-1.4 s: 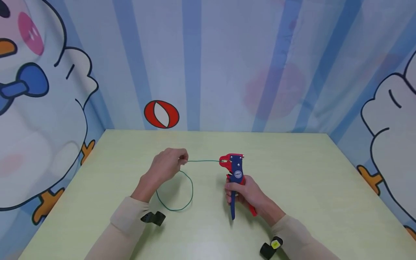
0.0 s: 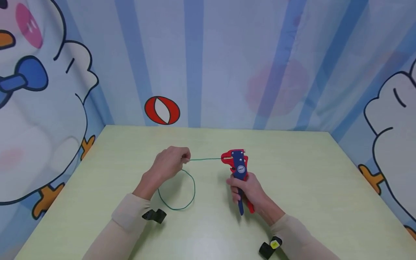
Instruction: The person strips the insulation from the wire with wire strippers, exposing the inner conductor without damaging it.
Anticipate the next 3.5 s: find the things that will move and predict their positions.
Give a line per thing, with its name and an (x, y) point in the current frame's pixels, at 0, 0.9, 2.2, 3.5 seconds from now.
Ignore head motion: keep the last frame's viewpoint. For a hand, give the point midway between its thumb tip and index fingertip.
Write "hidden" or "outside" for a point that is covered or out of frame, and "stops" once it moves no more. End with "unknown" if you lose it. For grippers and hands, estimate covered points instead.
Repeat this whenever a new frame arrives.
red and blue wire strippers: (240, 173) (240, 172) (255, 175) (255, 179)
right hand: (227, 176) (229, 169) (247, 175) (249, 179)

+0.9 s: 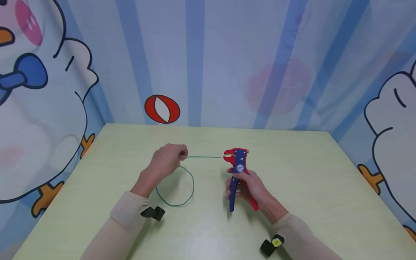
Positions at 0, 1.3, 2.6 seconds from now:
green wire: (193, 179) (191, 183) (189, 187)
red and blue wire strippers: (240, 171) (255, 174) (255, 178)
right hand: (229, 168) (247, 175) (249, 178)

